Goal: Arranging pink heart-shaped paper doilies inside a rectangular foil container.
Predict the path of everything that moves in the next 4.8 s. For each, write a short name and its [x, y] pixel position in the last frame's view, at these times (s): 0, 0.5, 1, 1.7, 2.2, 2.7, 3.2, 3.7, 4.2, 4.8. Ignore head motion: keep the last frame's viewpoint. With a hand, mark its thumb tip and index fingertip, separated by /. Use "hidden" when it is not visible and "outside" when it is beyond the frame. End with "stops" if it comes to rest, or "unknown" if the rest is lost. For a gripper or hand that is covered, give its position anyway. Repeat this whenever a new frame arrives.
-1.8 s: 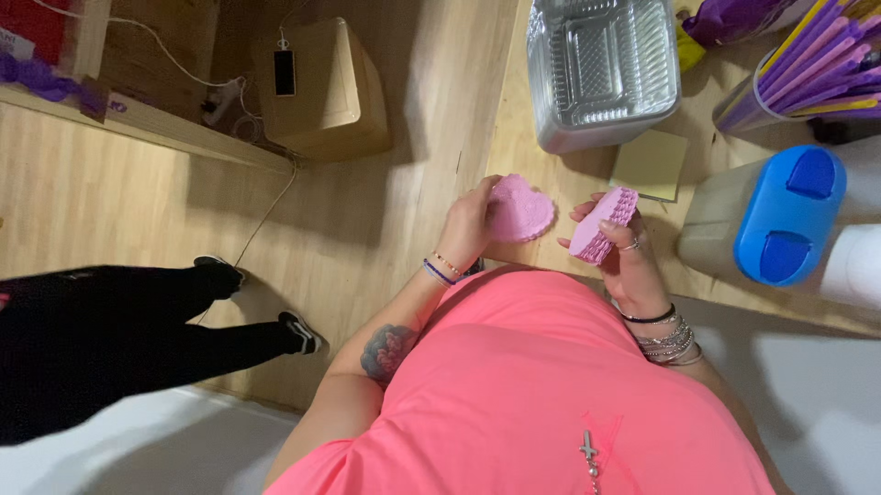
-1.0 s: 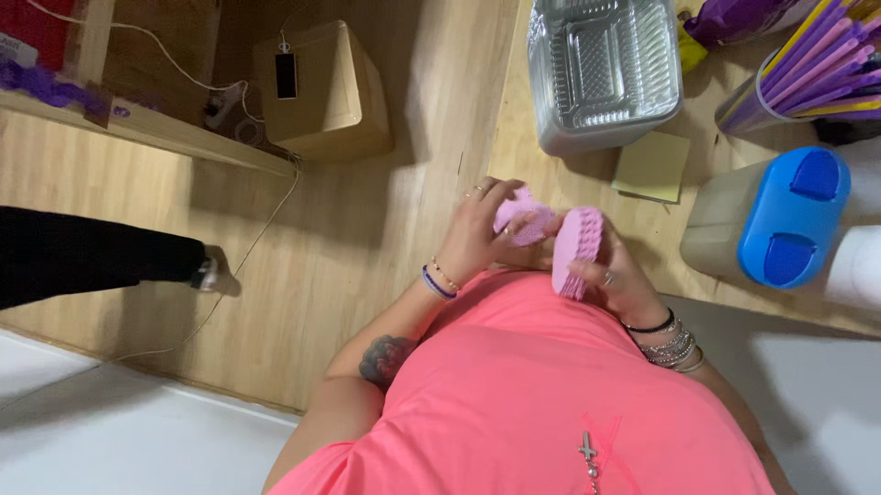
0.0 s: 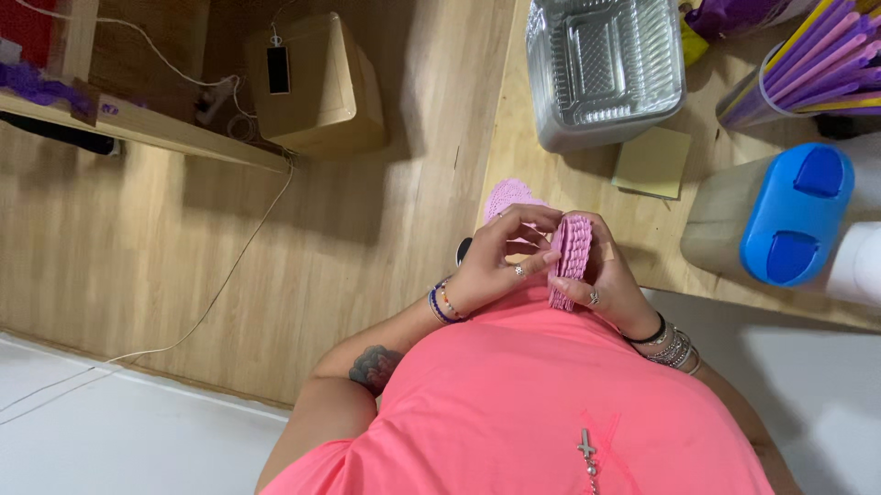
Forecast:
stack of pink heart doilies: [570, 260] [563, 261] [548, 259] [516, 262] [553, 244] [603, 239] [612, 235] [569, 273] [566, 267] [558, 262]
pink heart paper doily: hidden hidden hidden hidden [510, 216] [522, 217] [519, 211] [510, 196] stops
left hand: [559, 262]/[556, 226] [553, 260]/[551, 258] [531, 254]/[531, 236] [498, 248]/[508, 220] [498, 221]/[491, 198] [507, 219]/[502, 211] [497, 225]/[488, 214] [576, 288]/[577, 228] [567, 276]/[570, 227] [556, 270]/[557, 219]
right hand: [555, 288]/[568, 225] [548, 280]/[560, 214] [528, 276]/[537, 218] [498, 275]/[525, 220] [543, 248]/[558, 212] [602, 242]/[603, 209] [619, 246]/[609, 210] [556, 306]/[567, 236] [547, 295]/[558, 230] [541, 292]/[552, 225]

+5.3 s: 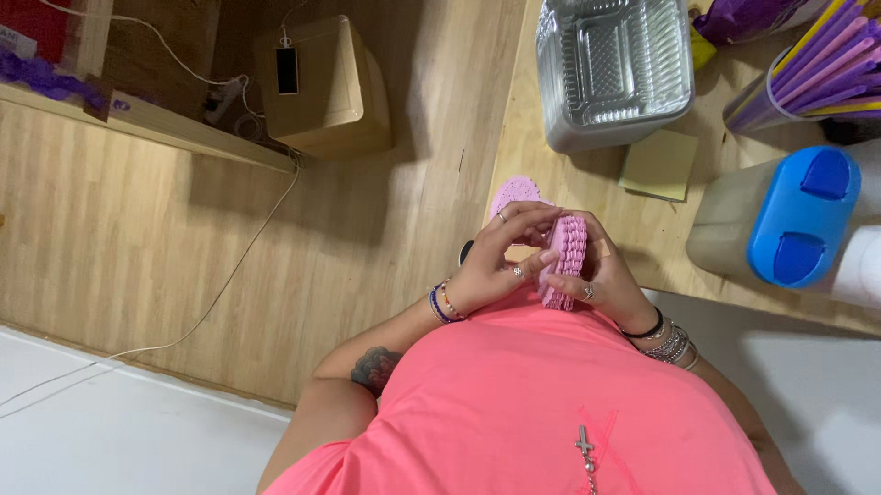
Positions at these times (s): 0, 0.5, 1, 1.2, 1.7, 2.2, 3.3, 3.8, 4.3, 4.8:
stack of pink heart doilies: [564, 260] [562, 258] [565, 250] [565, 246] [565, 238] [571, 241] [568, 242] [570, 241] [587, 222] [606, 220]
pink heart paper doily: hidden hidden hidden hidden hidden hidden [541, 233] [542, 232] [525, 218] [530, 212]
left hand: [558, 262]/[561, 218] [562, 263]/[561, 214] [554, 247]/[554, 208] [549, 245]/[548, 210] [553, 239]/[552, 209] [552, 239]/[549, 204] [564, 248]/[558, 197] [546, 225]/[542, 220] [518, 217]/[522, 190] [516, 214]/[512, 185]
right hand: [546, 289]/[556, 222] [546, 289]/[557, 225] [551, 276]/[562, 217] [551, 269]/[560, 207] [551, 257]/[556, 201] [555, 265]/[554, 202] [555, 271]/[555, 207] [552, 269]/[559, 211] [567, 231]/[560, 195] [606, 219]/[600, 196]

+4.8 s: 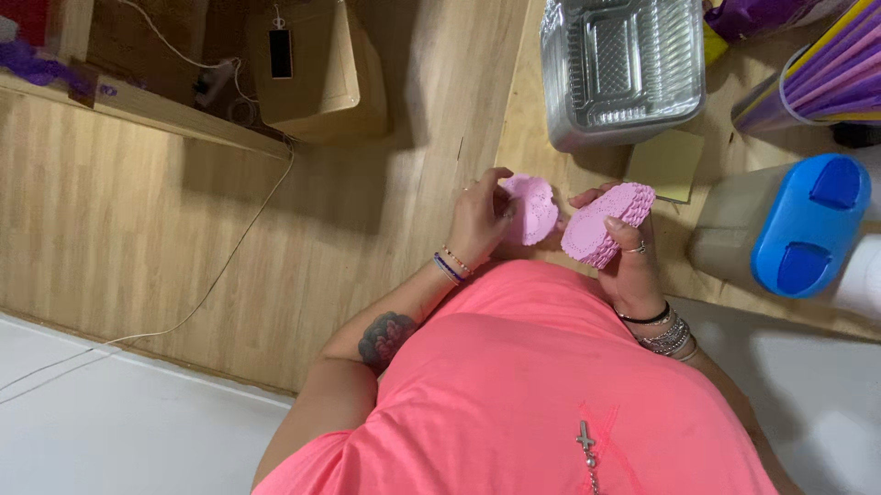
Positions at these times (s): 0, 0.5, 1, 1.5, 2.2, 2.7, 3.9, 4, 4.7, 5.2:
stack of pink heart doilies: [607, 224] [588, 234] [583, 234] [588, 221] [547, 252] [512, 263] [563, 256] [569, 252] [582, 246] [579, 255]
pink heart paper doily: hidden hidden [543, 235] [525, 210] [519, 194] [519, 194] [519, 194] [519, 194] [519, 194] hidden
pink heart paper doily: hidden hidden hidden hidden hidden hidden [524, 266] [520, 256] [523, 238] [529, 211]
left hand: [515, 212]/[511, 183] [579, 279]/[577, 198] [555, 258]/[549, 209] [505, 214]/[503, 202] [540, 255]/[534, 206] [505, 263]/[488, 221] [523, 255]/[533, 237] [521, 244]/[529, 228] [517, 239]/[547, 227] [516, 215]/[525, 189]
right hand: [607, 224]/[601, 198] [569, 247]/[586, 199] [568, 247]/[576, 201] [570, 223]/[583, 195] [537, 284]/[536, 217] [504, 281]/[496, 233] [549, 279]/[562, 218] [560, 269]/[573, 218] [581, 250]/[572, 214] [566, 258]/[593, 236]

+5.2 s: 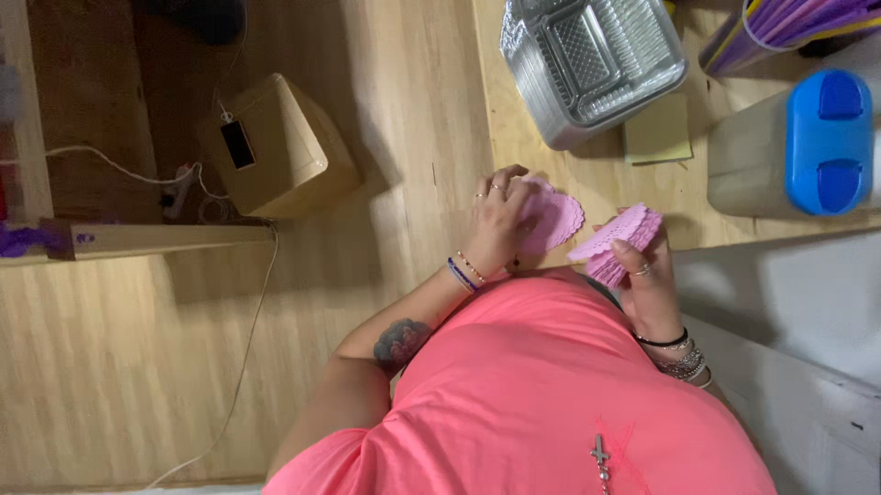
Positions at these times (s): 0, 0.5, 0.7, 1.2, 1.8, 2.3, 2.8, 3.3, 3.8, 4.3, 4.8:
stack of pink heart doilies: [617, 243] [587, 251] [590, 242] [620, 205] [589, 193] [619, 251] [611, 279] [603, 271] [600, 261] [577, 271] [577, 279]
pink heart paper doily: [546, 217] [531, 201] [531, 201] hidden hidden hidden hidden hidden hidden hidden hidden
pink heart paper doily: hidden [566, 239] [550, 226] [538, 214] stops
left hand: [532, 224]/[535, 197] [548, 286]/[556, 237] [534, 250]/[536, 210] [550, 269]/[496, 207] [525, 270]/[504, 219] [568, 265]/[573, 228] [626, 290]/[595, 241] [607, 281]/[582, 235] [599, 270]/[576, 224] [575, 272]/[543, 238] [571, 277]/[541, 248]
right hand: [608, 251]/[620, 221] [573, 258]/[585, 219] [578, 253]/[590, 219] [610, 215]/[607, 184] [575, 207]/[564, 187] [617, 285]/[592, 219] [612, 302]/[588, 247] [598, 302]/[575, 242] [599, 290]/[575, 231] [575, 299]/[552, 249] [573, 301]/[546, 249]

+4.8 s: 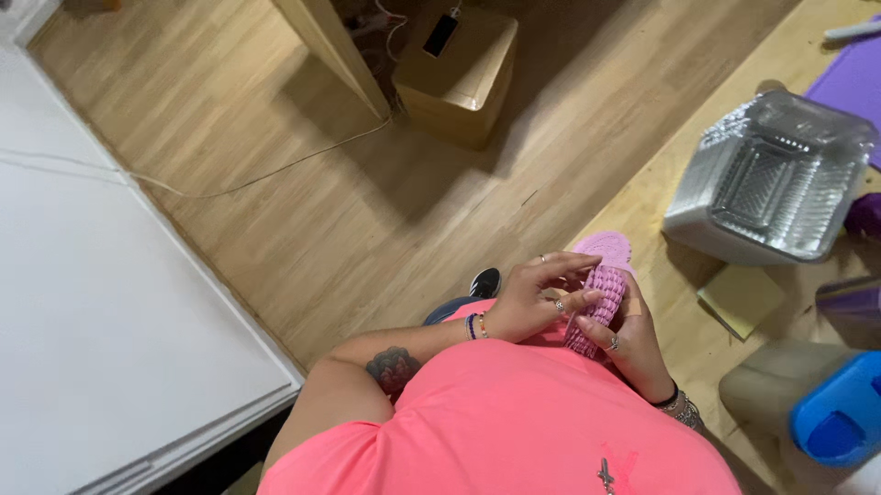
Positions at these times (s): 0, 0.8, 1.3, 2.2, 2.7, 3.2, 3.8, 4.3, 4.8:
stack of pink heart doilies: [596, 309] [638, 331] [636, 334] [628, 331] [627, 331] [626, 321] [608, 308] [580, 305] [591, 310]
left hand: [597, 301]/[599, 264] [635, 321]/[651, 287] [631, 322]/[649, 294] [629, 327]/[650, 293] [634, 335]/[654, 292] [625, 317]/[648, 281] [596, 297]/[611, 272] [577, 286]/[589, 277] [590, 287]/[610, 274]
right hand: [576, 321]/[594, 277] [613, 347]/[648, 302] [607, 346]/[639, 304] [602, 343]/[630, 300] [590, 348]/[626, 304] [590, 336]/[625, 300] [576, 319]/[623, 288] [549, 313]/[592, 283] [567, 320]/[606, 291]

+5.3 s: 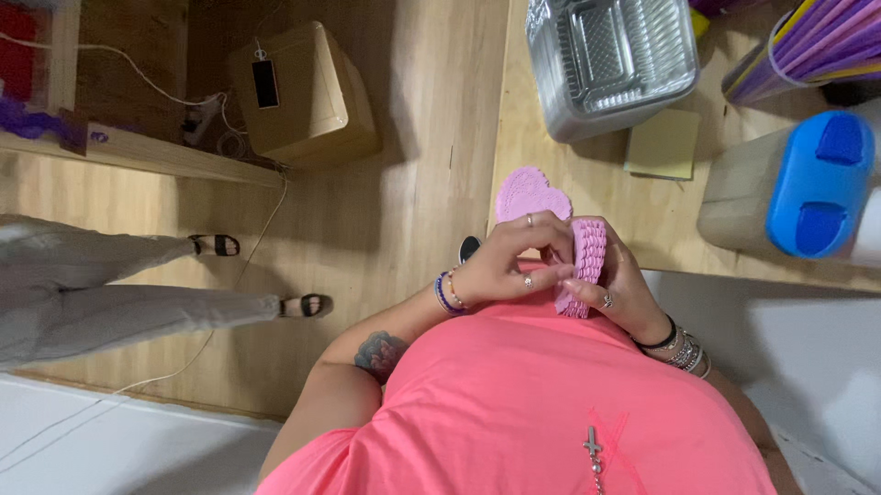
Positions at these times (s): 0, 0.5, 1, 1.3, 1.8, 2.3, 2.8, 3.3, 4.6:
stack of pink heart doilies: [582, 265] [594, 267] [587, 274] [590, 275] [593, 269] [607, 259] [617, 257] [614, 259] [602, 252]
left hand: [576, 280]/[571, 270] [572, 280]/[577, 271] [565, 285]/[574, 275] [566, 287]/[577, 277] [580, 272]/[586, 261] [599, 278]/[581, 209] [604, 265]/[597, 256] [603, 257]/[600, 256] [589, 243]/[586, 212]
right hand: [564, 289]/[571, 233] [577, 291]/[576, 234] [576, 302]/[574, 243] [579, 304]/[577, 244] [575, 295]/[582, 241] [576, 281]/[584, 234] [595, 271]/[606, 223] [587, 272]/[599, 221] [593, 264]/[592, 225]

